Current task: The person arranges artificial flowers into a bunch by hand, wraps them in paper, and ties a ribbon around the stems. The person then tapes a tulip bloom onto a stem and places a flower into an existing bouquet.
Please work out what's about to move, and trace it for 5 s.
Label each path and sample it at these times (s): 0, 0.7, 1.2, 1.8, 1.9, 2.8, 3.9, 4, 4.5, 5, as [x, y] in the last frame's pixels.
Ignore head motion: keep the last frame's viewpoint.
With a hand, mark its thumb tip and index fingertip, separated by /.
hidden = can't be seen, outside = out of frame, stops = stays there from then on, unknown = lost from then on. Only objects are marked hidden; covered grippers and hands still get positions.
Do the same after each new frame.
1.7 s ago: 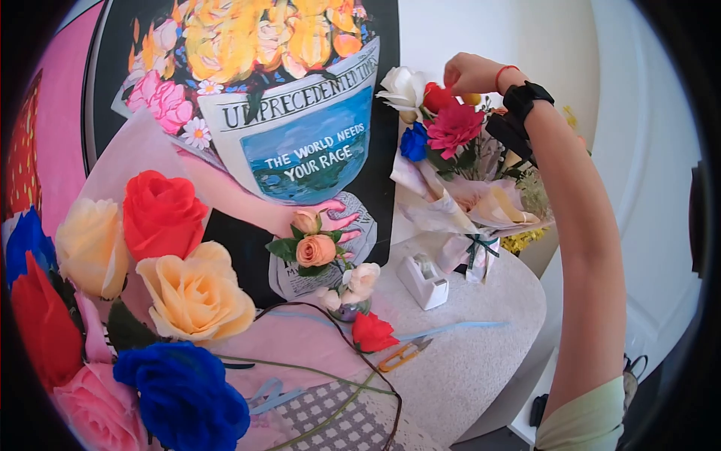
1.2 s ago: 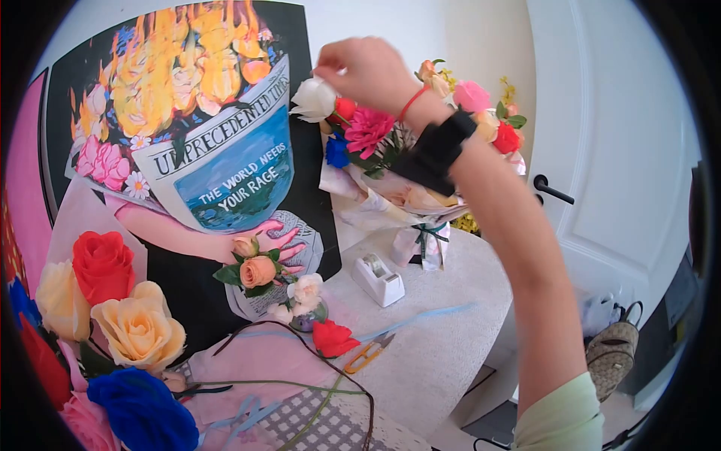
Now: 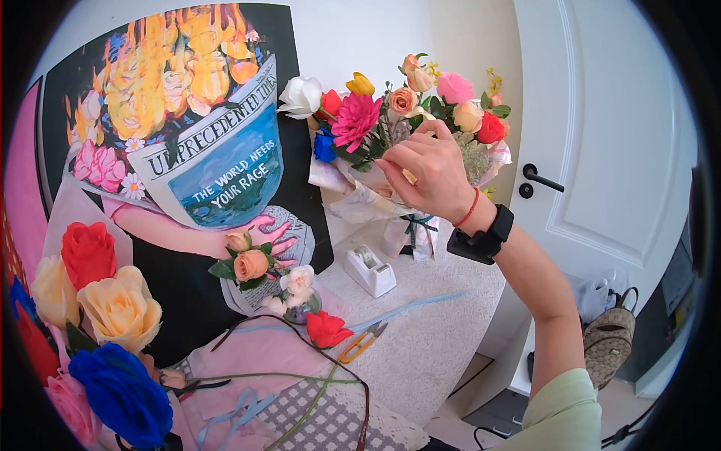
bunch of multicolored roses with pink paper: [96, 333] [55, 322] [47, 305] [89, 294] [89, 293] [85, 283] [103, 266] [105, 268] [108, 277] [115, 276]
left hand: [171, 352]/[160, 333] [114, 344]/[113, 351] [111, 338]/[123, 360] [148, 354]/[143, 342] [147, 354]/[142, 342] [148, 364]/[144, 341] [153, 354]/[147, 337] [139, 344]/[135, 338] [23, 273]/[32, 283] unknown
right hand: [385, 163]/[401, 170] [281, 230]/[290, 232] [156, 374]/[133, 320] [115, 365]/[117, 359] [116, 363]/[118, 358] [101, 360]/[103, 351] [125, 330]/[128, 332] [128, 329]/[131, 331] [131, 334]/[144, 345] [138, 334]/[153, 345]

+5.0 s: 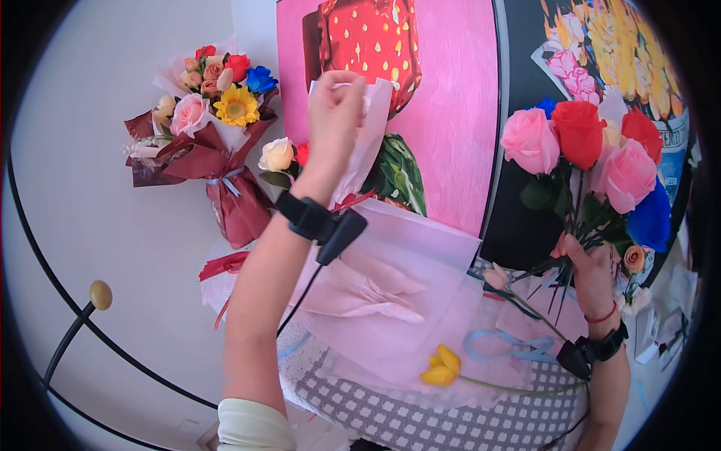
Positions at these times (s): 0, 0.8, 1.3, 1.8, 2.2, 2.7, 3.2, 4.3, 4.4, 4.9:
bunch of multicolored roses with pink paper: [586, 180] [643, 169] [670, 191] hidden hidden hidden [629, 205] [598, 149] [596, 160] [571, 164]
yellow tulip with long green stem: [443, 366] [443, 366] [463, 376] [515, 300] [515, 295] [497, 294] [470, 299] stops
pale peach tulip with long green stem: [496, 276] [496, 276] [496, 276] [513, 292] [517, 288] [501, 285] [497, 273] stops
left hand: [364, 79]/[363, 81] [352, 125]/[354, 129] [457, 386]/[470, 367] [511, 290]/[516, 287] [511, 282]/[520, 280] [491, 288]/[505, 277] [529, 305]/[547, 273] [557, 205]/[554, 209] [547, 202]/[547, 219] [523, 208]/[520, 216]
right hand: [569, 235]/[564, 251] [617, 216]/[608, 231] [664, 199]/[651, 184] unknown

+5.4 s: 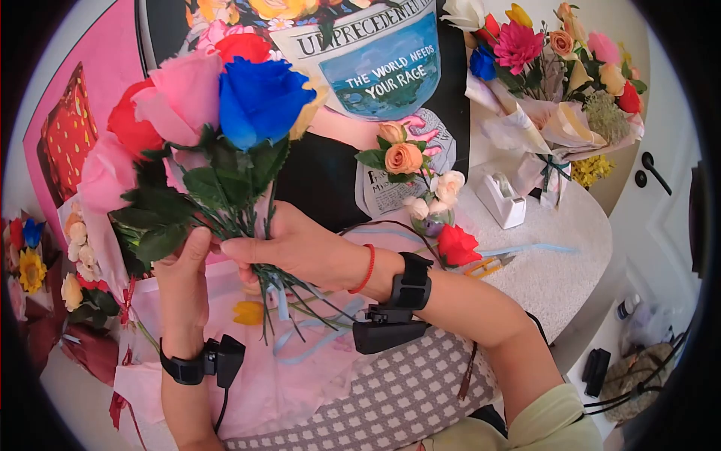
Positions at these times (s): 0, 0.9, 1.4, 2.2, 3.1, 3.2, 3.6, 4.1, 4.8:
bunch of multicolored roses with pink paper: [203, 152] [211, 155] [225, 161] [215, 196] [211, 126] [191, 95] [149, 127] [137, 133] [165, 183]
left hand: [200, 229]/[192, 213] [214, 235]/[205, 219] [222, 242]/[212, 232] [85, 227]/[84, 203] [104, 217]/[128, 205] [139, 217]/[166, 199] [210, 232]/[217, 211] [205, 222]/[214, 212] [214, 242]/[210, 223]
right hand: [224, 245]/[221, 245] [233, 246]/[226, 233] [247, 253]/[247, 218] [277, 253]/[280, 243] [251, 202]/[273, 224] [215, 172]/[232, 195] [159, 203]/[176, 221] [158, 206]/[172, 216] [179, 251]/[187, 230]

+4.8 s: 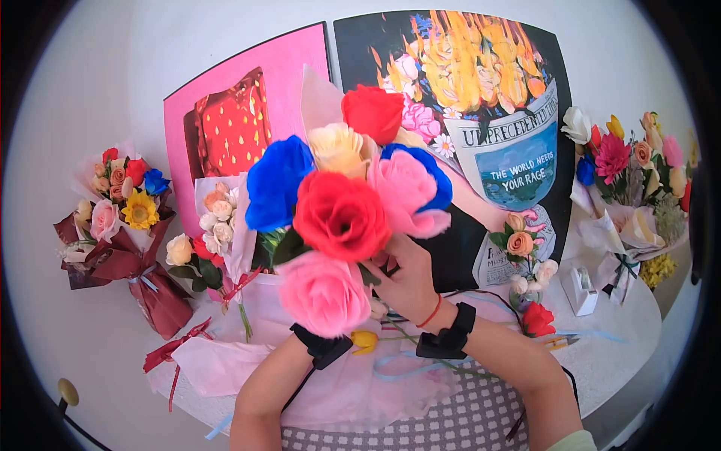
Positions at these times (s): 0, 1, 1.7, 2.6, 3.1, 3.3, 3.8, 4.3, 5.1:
bunch of multicolored roses with pink paper: [344, 209] [340, 229] [356, 249] [337, 226] [365, 243] [360, 249] [341, 243] [345, 246] [342, 235]
left hand: [359, 268]/[359, 251] [371, 262]/[369, 243] [334, 312]/[329, 288] [371, 281]/[365, 261] [363, 285]/[359, 268] [344, 309]/[341, 293] [352, 295]/[348, 282] [348, 300]/[344, 292] [357, 281]/[354, 279]
right hand: [357, 264]/[369, 252] [389, 262]/[394, 223] [389, 265]/[395, 243] [371, 292]/[370, 259] [355, 311]/[355, 287] [356, 310]/[355, 284] [363, 305]/[375, 268] [426, 167]/[416, 128] [449, 248]/[440, 200]

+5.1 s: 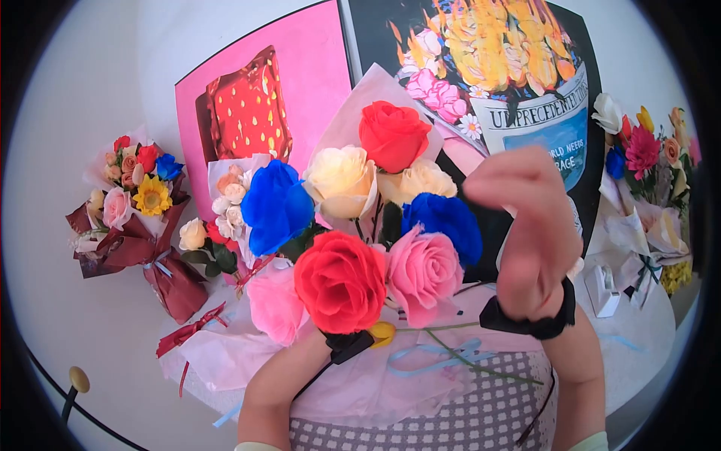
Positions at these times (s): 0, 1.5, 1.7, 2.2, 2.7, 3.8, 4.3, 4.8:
bunch of multicolored roses with pink paper: [360, 220] [350, 205] [370, 227] [358, 224] [357, 223] [358, 240] [355, 247] [409, 253]
left hand: [375, 269]/[372, 267] [385, 244]/[382, 268] [387, 271]/[377, 249] [425, 244]/[414, 224] [392, 266]/[384, 245] [361, 297]/[358, 274] [360, 291]/[358, 268] [376, 275]/[375, 252]
right hand: [481, 248]/[471, 188] [421, 273]/[464, 197] [405, 294]/[411, 250] [406, 283]/[416, 258] [375, 283]/[382, 254] [403, 268]/[404, 232] [379, 297]/[378, 266] [383, 301]/[394, 268]

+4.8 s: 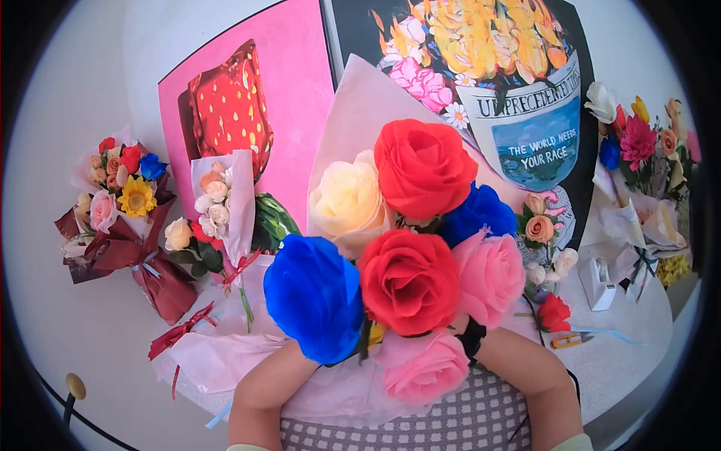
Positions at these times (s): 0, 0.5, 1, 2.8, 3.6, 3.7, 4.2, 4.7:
bunch of multicolored roses with pink paper: [394, 248] [416, 256] [420, 205] [380, 250] [361, 271] [362, 273] [367, 275] [400, 235]
left hand: [360, 272]/[359, 248] [349, 279]/[350, 255] [343, 272]/[280, 218] [312, 218]/[295, 203] [342, 262]/[333, 208] [354, 268]/[341, 221] [333, 247]/[337, 241] [279, 265]/[256, 165]
right hand: [369, 298]/[379, 264] [419, 299]/[429, 272] [420, 298]/[422, 271] [413, 255]/[394, 240] [372, 284]/[366, 270] [363, 287]/[357, 270] [389, 268]/[390, 253] [383, 305]/[378, 275]

